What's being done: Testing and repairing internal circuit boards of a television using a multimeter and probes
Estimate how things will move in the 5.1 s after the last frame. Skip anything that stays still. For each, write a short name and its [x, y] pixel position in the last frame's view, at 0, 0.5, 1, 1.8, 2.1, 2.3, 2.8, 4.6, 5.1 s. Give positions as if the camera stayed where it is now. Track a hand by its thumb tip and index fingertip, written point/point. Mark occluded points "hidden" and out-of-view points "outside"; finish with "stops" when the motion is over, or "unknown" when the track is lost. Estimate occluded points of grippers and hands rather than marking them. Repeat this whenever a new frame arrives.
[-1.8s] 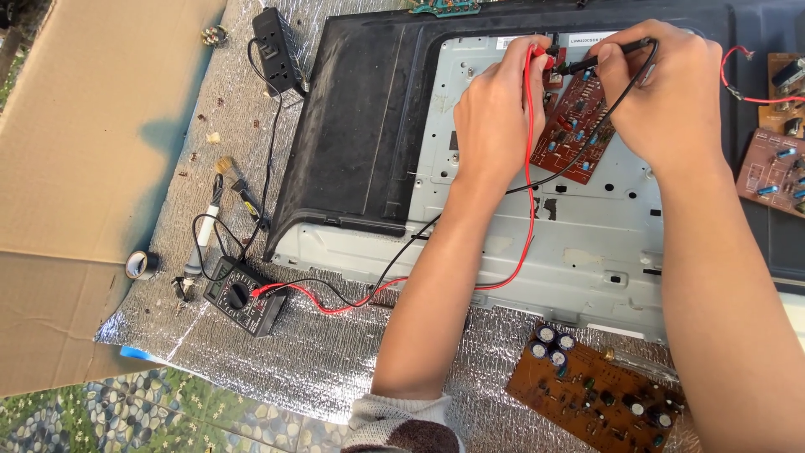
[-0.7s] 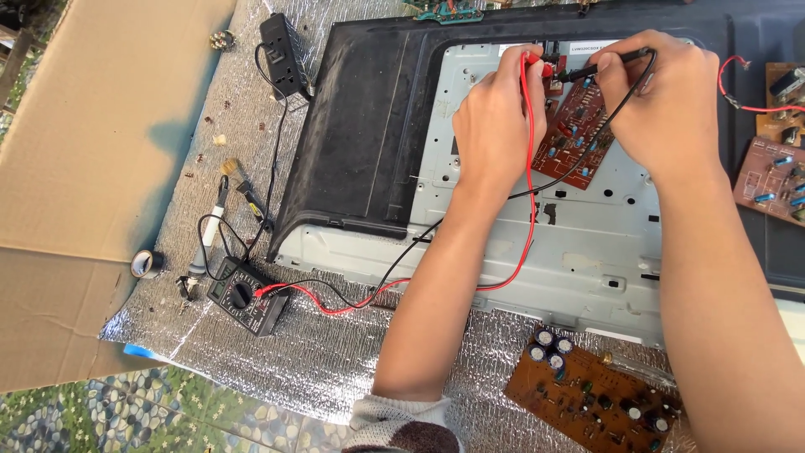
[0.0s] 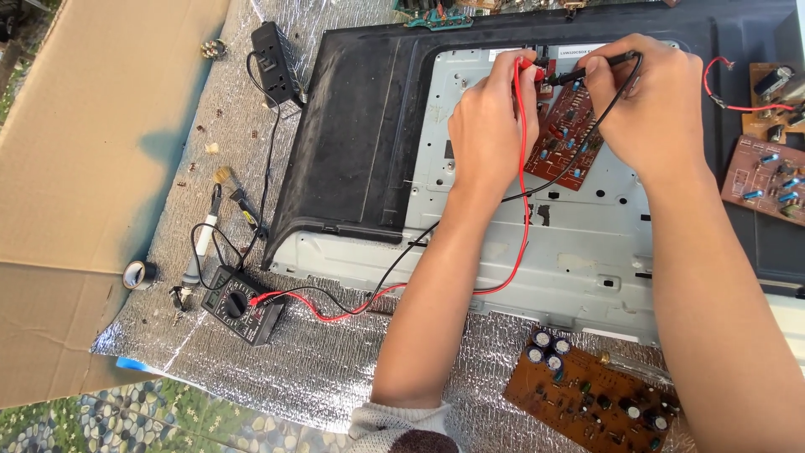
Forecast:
red multimeter probe: [532, 69] [530, 71] [528, 68] [529, 71] [528, 71] [528, 71] [527, 70] [507, 51] [508, 58]
black multimeter probe: [586, 70] [586, 71] [586, 72] [584, 72] [585, 73] [585, 73] [587, 52] [741, 245] [646, 364]
left hand: [526, 74]/[527, 59] [522, 74]/[525, 60] [520, 73]/[523, 60] [522, 78]/[523, 63] [520, 78]/[521, 62] [519, 77]/[521, 63] [521, 75]/[520, 62] [513, 67]/[513, 58] [512, 71]/[510, 60]
right hand: [602, 66]/[594, 66] [602, 66]/[594, 66] [601, 66]/[592, 68] [599, 67]/[592, 68] [599, 68]/[592, 68] [600, 68]/[592, 68] [599, 49]/[593, 47] [717, 332]/[722, 342] [666, 374]/[671, 368]

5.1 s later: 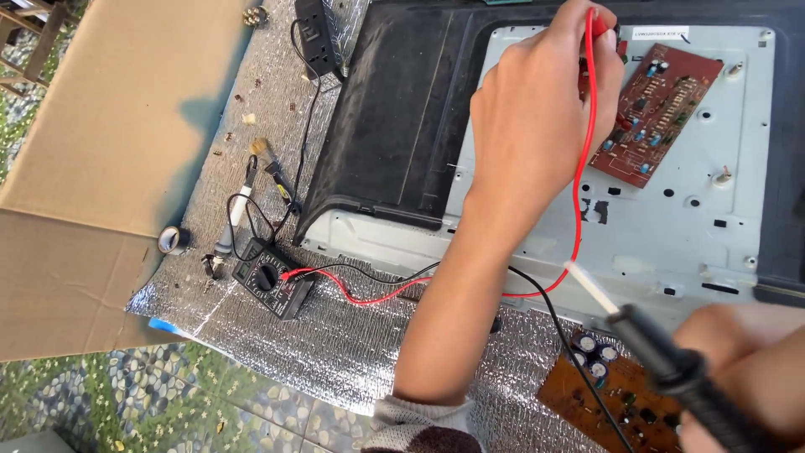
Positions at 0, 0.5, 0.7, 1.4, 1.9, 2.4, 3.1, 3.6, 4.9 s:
red multimeter probe: [601, 28] [601, 29] [607, 21] [575, 28] [590, 20] [588, 28] [582, 37] stops
black multimeter probe: [686, 377] [692, 337] [692, 173] outside outside [678, 28] [640, 39] stops
left hand: [604, 45]/[603, 31] [603, 51]/[606, 38] [609, 48]/[602, 30] [574, 35]/[570, 24] [587, 30]/[591, 13] [586, 36]/[588, 21] [584, 41]/[582, 30] [577, 44]/[579, 32] [570, 48]/[575, 36]
right hand: [708, 390]/[715, 385] [688, 401]/[668, 379] [631, 293]/[648, 263] outside [731, 6]/outside [685, 38]/[689, 9] [652, 57]/[651, 27] [655, 54]/[652, 25] [664, 54]/[660, 24]

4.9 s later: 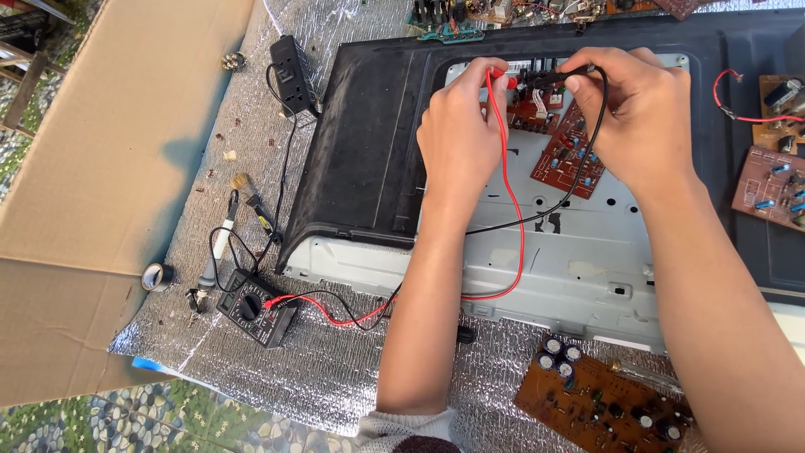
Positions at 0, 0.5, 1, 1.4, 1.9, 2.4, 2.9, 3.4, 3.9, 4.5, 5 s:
red multimeter probe: [502, 78] [502, 77] [502, 77] [501, 76] [503, 76] [505, 74] [506, 63] [526, 51] [726, 159] outside outside
black multimeter probe: [557, 77] [552, 78] [555, 78] [555, 76] [554, 77] [554, 79] [559, 63] [588, 44] outside outside outside
left hand: [498, 85]/[501, 75] [498, 83]/[501, 74] [498, 85]/[501, 75] [497, 85]/[500, 74] [498, 83]/[501, 72] [501, 82]/[502, 71] [498, 69]/[508, 57] [521, 57]/[529, 43] [704, 202]/[754, 145] outside outside
right hand: [577, 87]/[569, 65] [566, 88]/[558, 67] [572, 88]/[564, 64] [570, 86]/[564, 63] [571, 87]/[562, 65] [569, 88]/[562, 66] [583, 61]/[566, 50] [594, 49]/[585, 27] outside outside outside

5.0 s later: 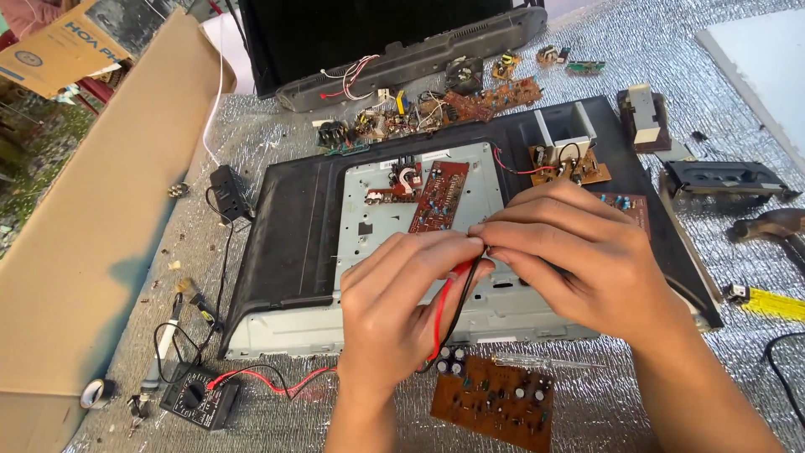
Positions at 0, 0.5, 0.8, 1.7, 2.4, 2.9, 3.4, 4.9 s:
red multimeter probe: [465, 264] [457, 252] [468, 244] [446, 231] [445, 227] [438, 220] [451, 232] [453, 233]
black multimeter probe: [484, 249] [486, 236] [487, 233] [482, 233] [474, 230] [527, 177] [489, 226] hidden
left hand: [490, 270]/[476, 246] [477, 262]/[472, 245] [476, 255]/[472, 239] [447, 236]/[446, 233] [451, 232]/[446, 229] [450, 224]/[435, 217] [463, 239]/[452, 227] [465, 236]/[453, 234]
right hand: [494, 257]/[486, 235] [503, 244]/[495, 231] [502, 242]/[496, 227] [489, 225]/[481, 224] [483, 216]/[476, 217] [521, 189]/[540, 114] [498, 233]/[486, 217] [474, 238]/[466, 227]

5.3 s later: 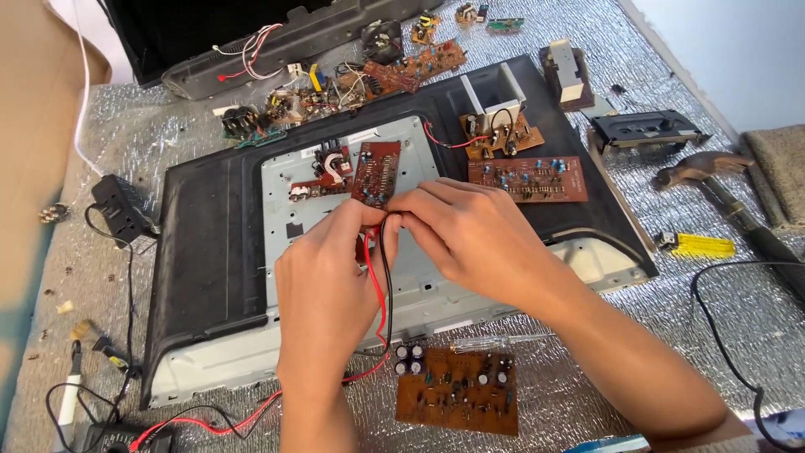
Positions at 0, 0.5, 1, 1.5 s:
red multimeter probe: [374, 230] [376, 211] [361, 209] [286, 164]
black multimeter probe: hidden [463, 82] [493, 108] [485, 65]
left hand: [392, 226]/[373, 228] [378, 221]/[368, 219] [362, 217]/[351, 217] [293, 228]/[259, 236]
right hand: [410, 222]/[404, 214] [458, 187]/[459, 142] [482, 192]/[506, 170] [469, 175]/[495, 140]

